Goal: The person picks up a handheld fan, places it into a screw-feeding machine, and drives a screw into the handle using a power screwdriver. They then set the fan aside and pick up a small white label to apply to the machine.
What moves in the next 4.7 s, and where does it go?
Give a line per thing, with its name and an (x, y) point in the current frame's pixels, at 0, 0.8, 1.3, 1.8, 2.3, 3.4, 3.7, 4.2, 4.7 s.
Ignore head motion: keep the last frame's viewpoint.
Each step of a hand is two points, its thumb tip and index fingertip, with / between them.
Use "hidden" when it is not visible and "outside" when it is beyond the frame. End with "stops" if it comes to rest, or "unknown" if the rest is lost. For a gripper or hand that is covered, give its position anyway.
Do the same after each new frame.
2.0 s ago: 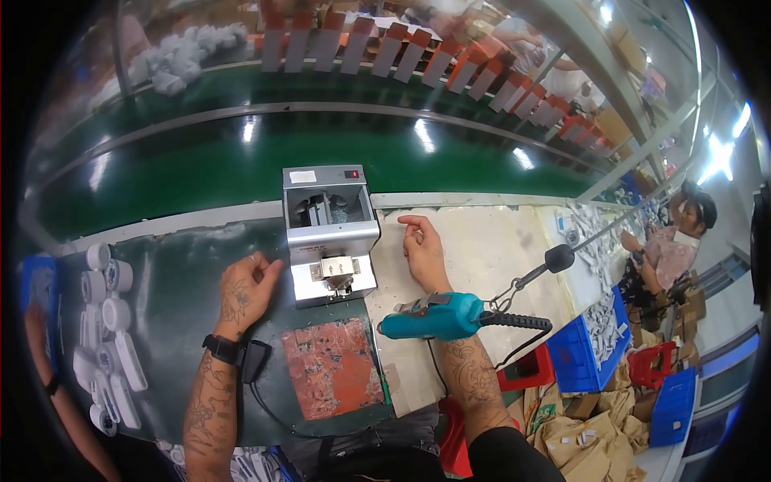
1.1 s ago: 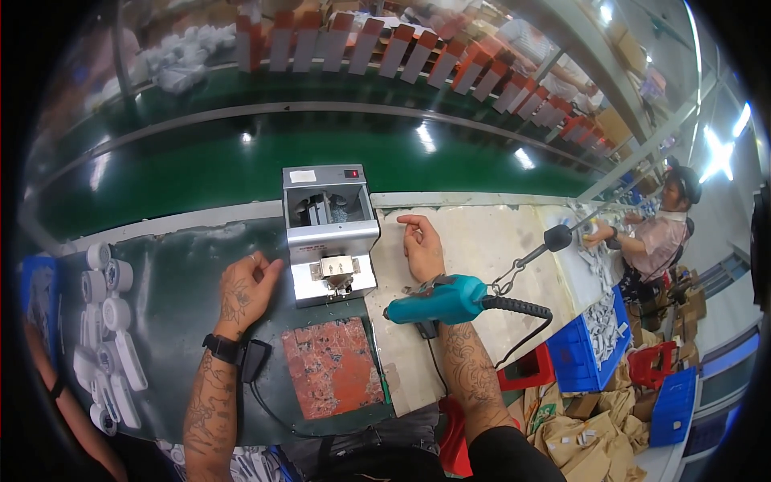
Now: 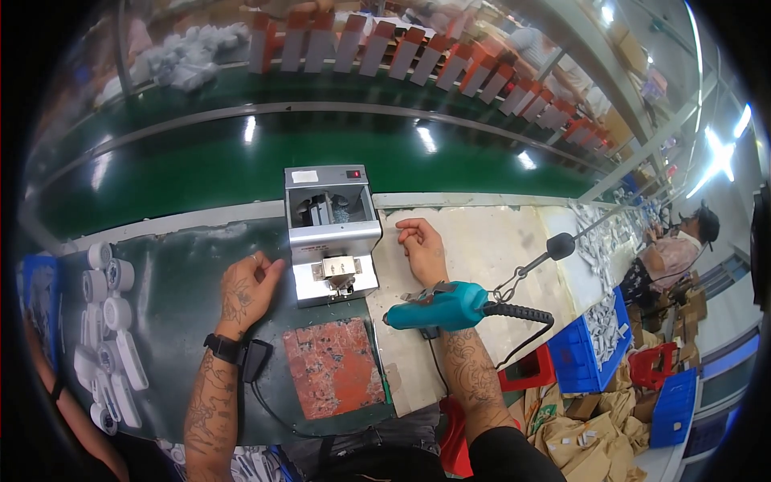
left hand: (279, 262)/(264, 277) (282, 263)/(269, 275) (290, 261)/(277, 275) (290, 261)/(279, 274) (292, 262)/(281, 277) (284, 264)/(271, 276) (283, 264)/(269, 277) (276, 263)/(261, 276) (277, 263)/(261, 276)
right hand: (405, 239)/(398, 226) (407, 238)/(400, 226) (415, 235)/(409, 226) (416, 232)/(414, 223) (421, 233)/(419, 224) (408, 238)/(401, 226) stops

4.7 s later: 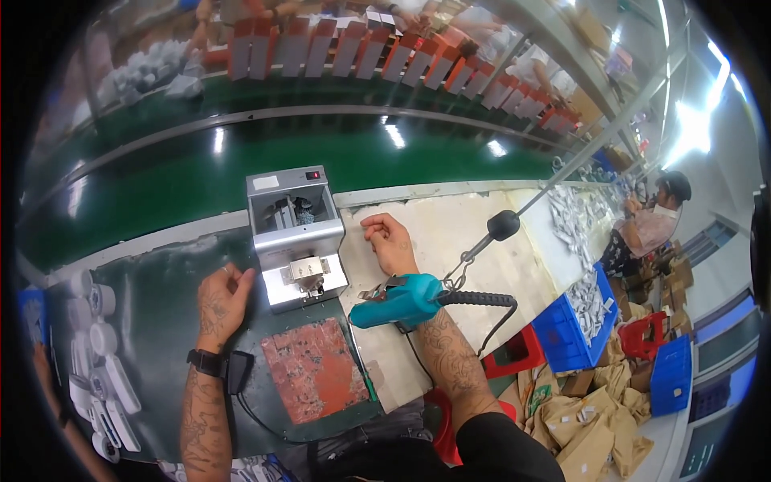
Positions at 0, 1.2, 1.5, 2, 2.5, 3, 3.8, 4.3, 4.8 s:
left hand: (249, 272)/(235, 287) (236, 279)/(237, 266) stops

